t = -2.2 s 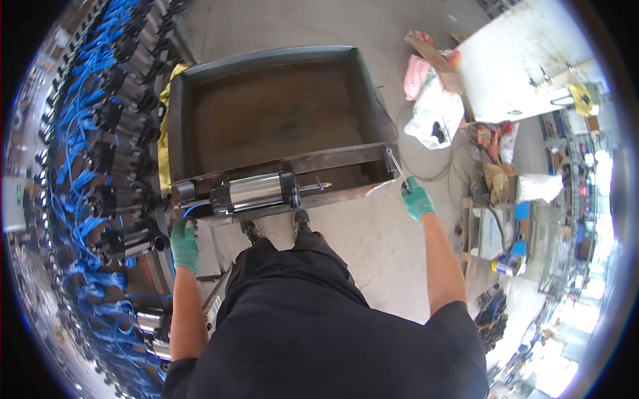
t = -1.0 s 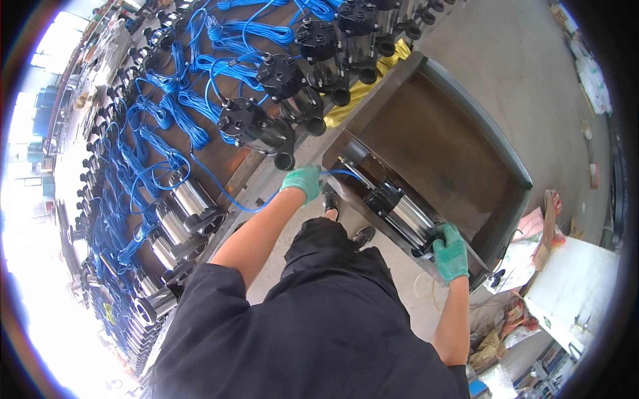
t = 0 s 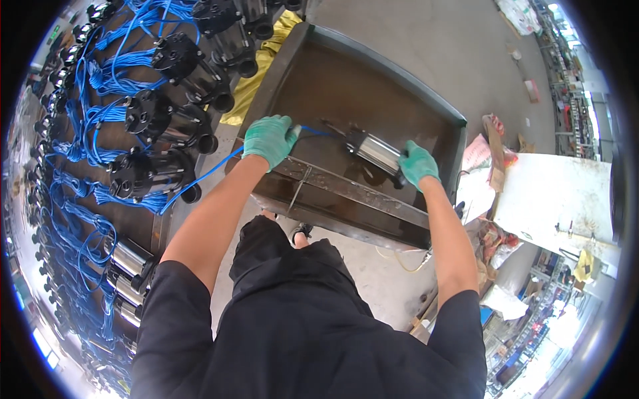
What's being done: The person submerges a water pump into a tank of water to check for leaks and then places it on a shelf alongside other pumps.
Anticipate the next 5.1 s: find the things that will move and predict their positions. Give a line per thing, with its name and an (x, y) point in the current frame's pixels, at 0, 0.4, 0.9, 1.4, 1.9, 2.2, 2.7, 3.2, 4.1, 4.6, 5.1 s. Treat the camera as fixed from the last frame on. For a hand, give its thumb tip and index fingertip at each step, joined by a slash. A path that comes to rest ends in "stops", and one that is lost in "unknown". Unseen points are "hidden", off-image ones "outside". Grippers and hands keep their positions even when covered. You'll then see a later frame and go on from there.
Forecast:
steel and black water pump: (377, 154) (354, 142) stops
metal tube fitting: (334, 130) (327, 128) (319, 125) (312, 123) stops
left hand: (300, 126)/(289, 127) (292, 127)/(283, 135) (289, 124)/(276, 134) (285, 121)/(271, 130) (284, 120)/(269, 129) (282, 119)/(268, 127) (282, 119)/(267, 127) (282, 119)/(267, 128) (282, 120)/(267, 128) (282, 119)/(267, 127) (274, 118)/(268, 115)
right hand: (405, 156)/(408, 151) (382, 147)/(388, 136) (408, 171)/(414, 164) (429, 187)/(430, 190) stops

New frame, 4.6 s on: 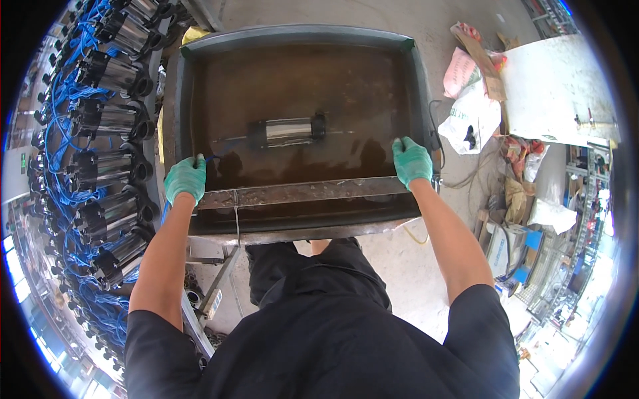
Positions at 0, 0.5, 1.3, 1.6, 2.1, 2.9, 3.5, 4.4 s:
steel and black water pump: (288, 131) (288, 131) (300, 132) (296, 135) (280, 143) (277, 143) (279, 143) (245, 210)
metal tube fitting: (233, 139) (233, 139) hidden hidden hidden hidden hidden (174, 225)
left hand: (201, 154)/(197, 167) (194, 157)/(190, 155) (315, 124)/(310, 121) (300, 132)/(294, 127) (282, 141)/(280, 135) (273, 134)/(270, 132) (273, 133)/(266, 134) (301, 212)/(283, 216)
right hand: (399, 140)/(402, 145) (398, 139)/(401, 146) (395, 138)/(394, 147) (396, 139)/(394, 148) (394, 138)/(393, 148) (394, 137)/(392, 144) (395, 135)/(394, 143) (329, 207)/(334, 198)

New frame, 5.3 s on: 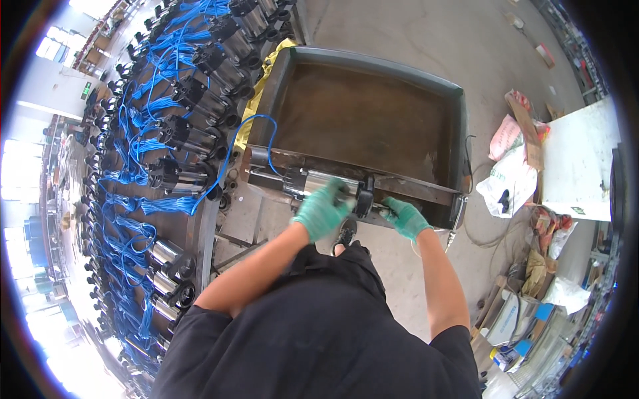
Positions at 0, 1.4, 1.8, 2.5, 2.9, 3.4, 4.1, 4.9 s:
metal tube fitting: (267, 176) (275, 178) (272, 178) (274, 178) (275, 177) (255, 168) (256, 157) (256, 157)
left hand: (347, 199)/(341, 186) (276, 168)/(278, 176) (275, 165)/(278, 168) (274, 165)/(278, 173) (270, 170)/(274, 172) (247, 160)/(251, 168) (290, 187)/(290, 169) (301, 195)/(298, 173)
right hand: (386, 213)/(383, 202) (365, 180)/(369, 175) (366, 180)/(369, 176) (366, 181)/(370, 177) (366, 181)/(369, 176) (364, 179)/(368, 176) (410, 174)/(414, 172) (386, 207)/(391, 215)

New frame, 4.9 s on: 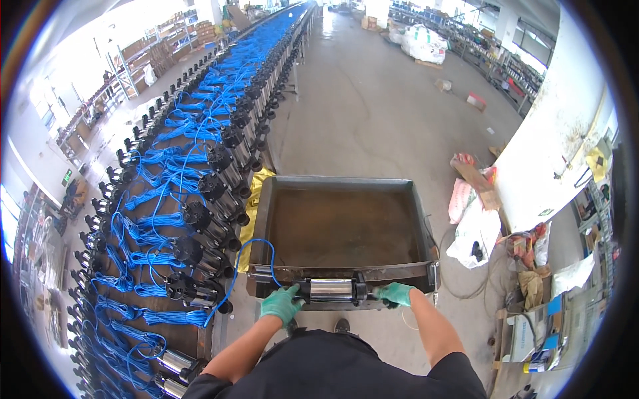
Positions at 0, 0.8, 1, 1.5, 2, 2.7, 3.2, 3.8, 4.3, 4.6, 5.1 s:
steel and black water pump: (330, 289) (332, 289) (330, 289) (330, 289) (346, 289) (375, 282) (354, 279) (358, 280) (316, 283) (340, 284) (329, 284)
left hand: (303, 301)/(296, 283) (302, 298)/(297, 282) (280, 282)/(275, 277) (270, 272)/(269, 268) (271, 266)/(274, 281) (343, 255)/(356, 263) (331, 252)/(340, 256) (329, 251)/(340, 255) (235, 266)/(246, 271) (270, 265)/(283, 269) (245, 282)/(259, 282)
right hand: (375, 294)/(380, 300) (383, 299)/(378, 286) (380, 295)/(376, 286) (377, 298)/(372, 285) (420, 287)/(422, 287) (396, 277)/(400, 272) (378, 286)/(386, 284) (378, 291)/(385, 285) (352, 277)/(358, 269) (373, 283)/(376, 278) (377, 280)/(375, 273)

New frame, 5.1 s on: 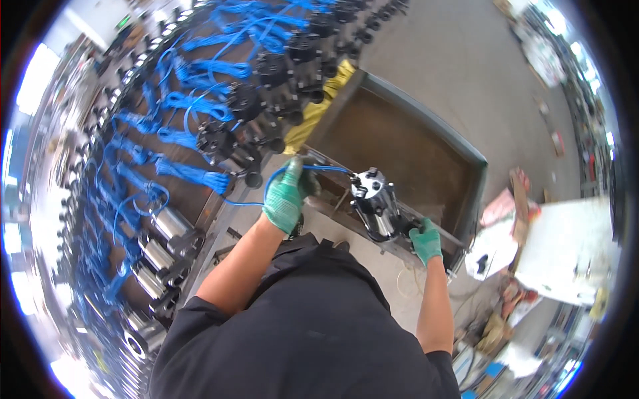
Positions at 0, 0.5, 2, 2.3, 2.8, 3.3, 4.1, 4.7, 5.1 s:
steel and black water pump: (377, 207) (367, 204) (185, 197) stops
steel and black water pump: (228, 150) (228, 150) (228, 150) (228, 150) (228, 150) (242, 161) (365, 218) (370, 212) (371, 211)
bundle of blue cable: (192, 175) (192, 175) (48, 211) (82, 173) (140, 162) stops
left hand: (297, 162)/(311, 170) (252, 185)/(262, 190) (71, 203)/(54, 200) (116, 172)/(101, 170) (169, 153)/(164, 146) (227, 136)/(241, 152) (328, 184)/(335, 186) (320, 190)/(314, 202) (303, 195)/(299, 184)
right hand: (412, 230)/(413, 222) (403, 209)/(411, 204) (202, 202)/(209, 203) (244, 200)/(248, 195) (369, 203)/(368, 201) (367, 215)/(366, 213) (407, 238)/(406, 226) (403, 220)/(408, 214) (419, 258)/(423, 254)

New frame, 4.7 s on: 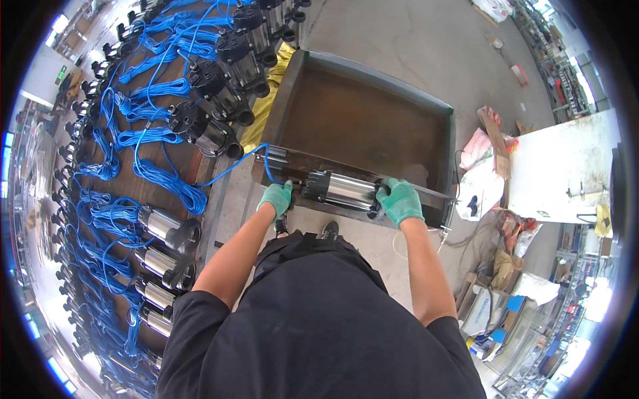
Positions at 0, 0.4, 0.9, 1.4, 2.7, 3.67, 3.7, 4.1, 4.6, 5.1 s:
metal socket tool: hidden hidden hidden (401, 208) (377, 205) (384, 207) (384, 208) (388, 206) stops
left hand: (291, 182)/(289, 196) (275, 193)/(268, 184) (252, 173)/(254, 170) (305, 188)/(293, 173) (311, 196)/(295, 178) (319, 197)/(297, 179) (319, 198)/(298, 180) stops
right hand: (382, 190)/(386, 182) (409, 221)/(413, 216) (437, 220)/(438, 222) (411, 215)/(410, 213) (386, 193)/(383, 211) (393, 210)/(391, 199) (392, 209)/(389, 201) (393, 209)/(388, 205) (388, 220)/(394, 196) (393, 198)/(387, 206)

